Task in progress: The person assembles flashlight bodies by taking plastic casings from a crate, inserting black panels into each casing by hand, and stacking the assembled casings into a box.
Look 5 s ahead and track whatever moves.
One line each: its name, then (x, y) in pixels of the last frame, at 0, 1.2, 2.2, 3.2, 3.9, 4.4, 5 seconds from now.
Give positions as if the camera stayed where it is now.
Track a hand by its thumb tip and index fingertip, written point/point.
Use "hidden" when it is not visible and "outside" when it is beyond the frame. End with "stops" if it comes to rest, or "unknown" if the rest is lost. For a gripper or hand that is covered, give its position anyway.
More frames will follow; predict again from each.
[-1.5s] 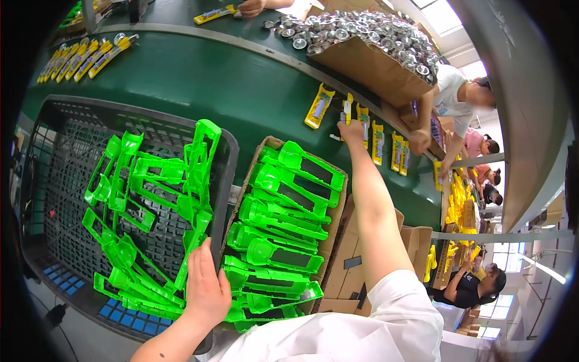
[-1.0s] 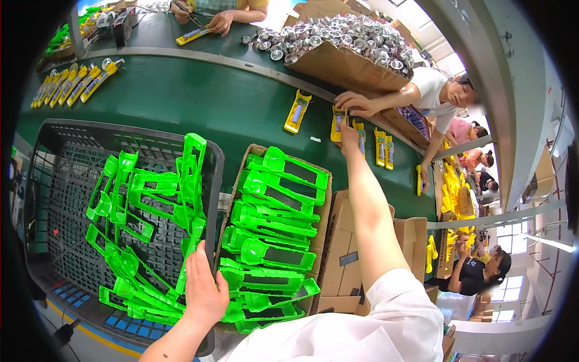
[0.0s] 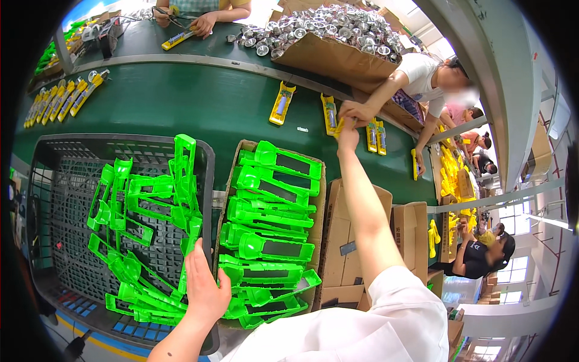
black rectangular panel: (348, 247) (348, 247) (343, 236) (330, 238) (337, 253) (314, 287) (308, 296)
left hand: (218, 274)/(198, 242) (208, 263)/(193, 231) (150, 222)/(146, 212) (138, 226)/(132, 214) (97, 238)/(95, 236) (149, 248)/(138, 243) (126, 240)/(120, 237)
right hand: (349, 119)/(343, 123) (352, 171)/(357, 170) (338, 243)/(346, 238) (329, 247)/(334, 244) (342, 262)/(338, 258) (326, 299)/(320, 294) (321, 309)/(325, 306)

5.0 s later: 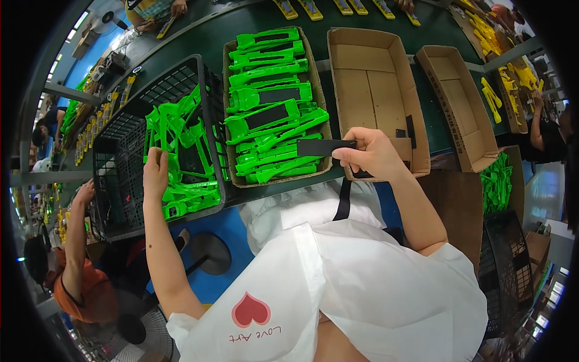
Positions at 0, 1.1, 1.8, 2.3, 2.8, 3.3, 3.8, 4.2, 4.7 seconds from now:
black rectangular panel: (326, 148) (303, 143) (296, 145) (307, 138) (304, 156) (296, 157) (297, 163) (300, 154) (289, 144)
green flashlight casing: (161, 140) (290, 118) (276, 114) (283, 123) (291, 159) (289, 160) (292, 164) (295, 155) (285, 146)
left hand: (166, 153)/(163, 155) (273, 137)/(284, 135) (269, 137)/(279, 134) (283, 150)/(278, 133) (279, 164)/(286, 158) (280, 167)/(286, 161) (289, 172)/(281, 165) (291, 155)/(283, 141) (282, 142)/(270, 117)
right hand: (336, 154)/(343, 152) (319, 149)/(322, 151) (314, 152)/(316, 152) (327, 145)/(328, 148) (329, 150)/(338, 157) (326, 146)/(346, 137) (316, 159)/(331, 151) (320, 173)/(323, 144) (402, 138)/(408, 136)

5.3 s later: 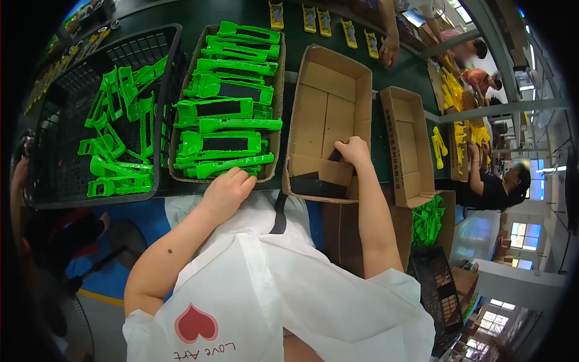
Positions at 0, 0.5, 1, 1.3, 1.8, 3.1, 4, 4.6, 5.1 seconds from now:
black rectangular panel: (337, 154) (340, 132) (304, 123) (286, 141) (306, 132) (249, 154) (265, 149) (255, 93) (249, 56)
green flashlight casing: hidden hidden (132, 100) (139, 89) (129, 72) (240, 158) (258, 150) (240, 55) (243, 57)
bunch of black panels: (318, 186) (318, 186) (318, 186) (318, 186) (318, 186) (318, 186) (318, 186) (318, 186) (328, 182)
left hand: (250, 191)/(255, 181) (173, 108)/(170, 99) (152, 100)/(145, 110) (144, 85)/(144, 91) (111, 103)/(119, 95) (221, 158)/(227, 154) (253, 149)/(245, 142) (262, 72)/(258, 54) (293, 194)/(291, 193)
right hand: (339, 143)/(348, 146) (333, 131)/(338, 130) (307, 135)/(307, 131) (292, 148)/(294, 146) (298, 137)/(293, 132) (266, 149)/(278, 152) (268, 159)/(285, 131) (348, 180)/(352, 174) (327, 194)/(332, 173)

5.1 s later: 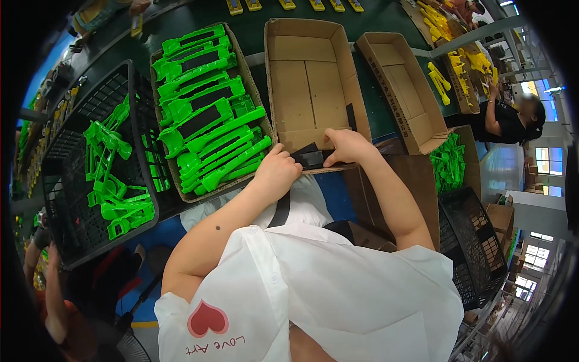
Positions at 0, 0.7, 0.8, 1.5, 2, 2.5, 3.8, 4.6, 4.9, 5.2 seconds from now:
bunch of black panels: (314, 157) (312, 119) (290, 101) stops
green flashlight casing: hidden hidden hidden hidden hidden hidden (90, 145) (92, 151) (115, 175) (143, 126)
left hand: (292, 176)/(289, 175) (298, 176)/(299, 176) (298, 177)/(297, 177) (311, 178)/(304, 173) (301, 175)/(298, 174) (296, 178)/(296, 174) (93, 137)/(80, 136) (89, 165)/(87, 162) (107, 151)/(104, 154) (121, 135)/(119, 115)
right hand: (328, 165)/(328, 141) (320, 114)/(330, 88) (326, 130)/(339, 104) (333, 110)/(346, 103) (346, 93)/(349, 92) (293, 140)/(293, 131) (284, 134)/(284, 129) (288, 132)/(285, 121) (289, 124)/(288, 120) (289, 122)/(289, 119)

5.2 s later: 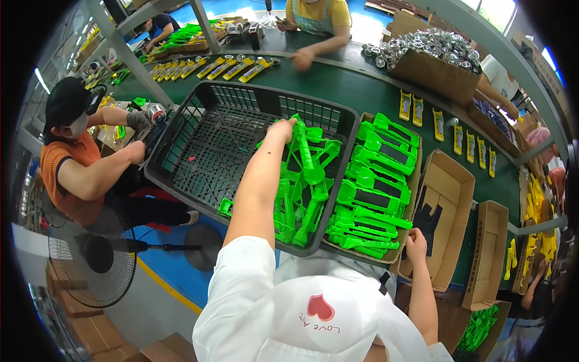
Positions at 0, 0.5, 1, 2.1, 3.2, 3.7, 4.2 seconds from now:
green flashlight casing: (305, 149) (292, 176) (302, 175) (298, 168) (366, 244) (368, 245) (376, 244)
black rectangular panel: hidden (411, 232) (416, 231) (396, 244) (380, 253) (375, 245) (380, 245)
left hand: (284, 139)/(292, 122) (301, 162)/(301, 144) (280, 217)/(282, 177) (288, 189)/(288, 180) (354, 240)/(356, 239) (355, 241)/(359, 239) (366, 247)/(364, 237)
right hand: (408, 235)/(408, 233) (406, 233)/(409, 229) (424, 229)/(423, 230) (405, 248)/(402, 253) (394, 254)/(396, 265) (387, 246)/(402, 252) (390, 246)/(400, 246)

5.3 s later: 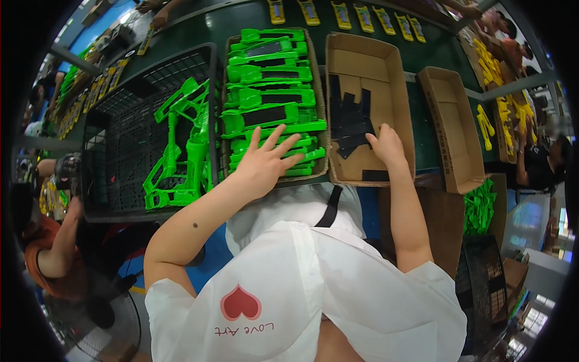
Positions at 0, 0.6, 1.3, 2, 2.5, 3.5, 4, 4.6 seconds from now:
green flashlight casing: hidden (198, 131) (138, 144) (292, 164) (297, 166) (288, 145) (260, 108) (284, 145)
black rectangular panel: (356, 140) (358, 123) (333, 140) (304, 160) (303, 163) (294, 144) (263, 104) (290, 145)
left hand: (285, 169)/(302, 149) (205, 137)/(192, 136) (132, 168)/(132, 159) (272, 166)/(277, 161) (274, 169)/(279, 163) (286, 144)/(273, 139) (255, 109)/(247, 111) (279, 147)/(270, 141)
right hand: (370, 135)/(381, 130) (368, 126)/(370, 131) (352, 140)/(350, 146) (320, 153)/(325, 159) (319, 157)/(333, 158) (313, 166)/(318, 139) (316, 138)/(313, 129) (294, 157)/(308, 135)

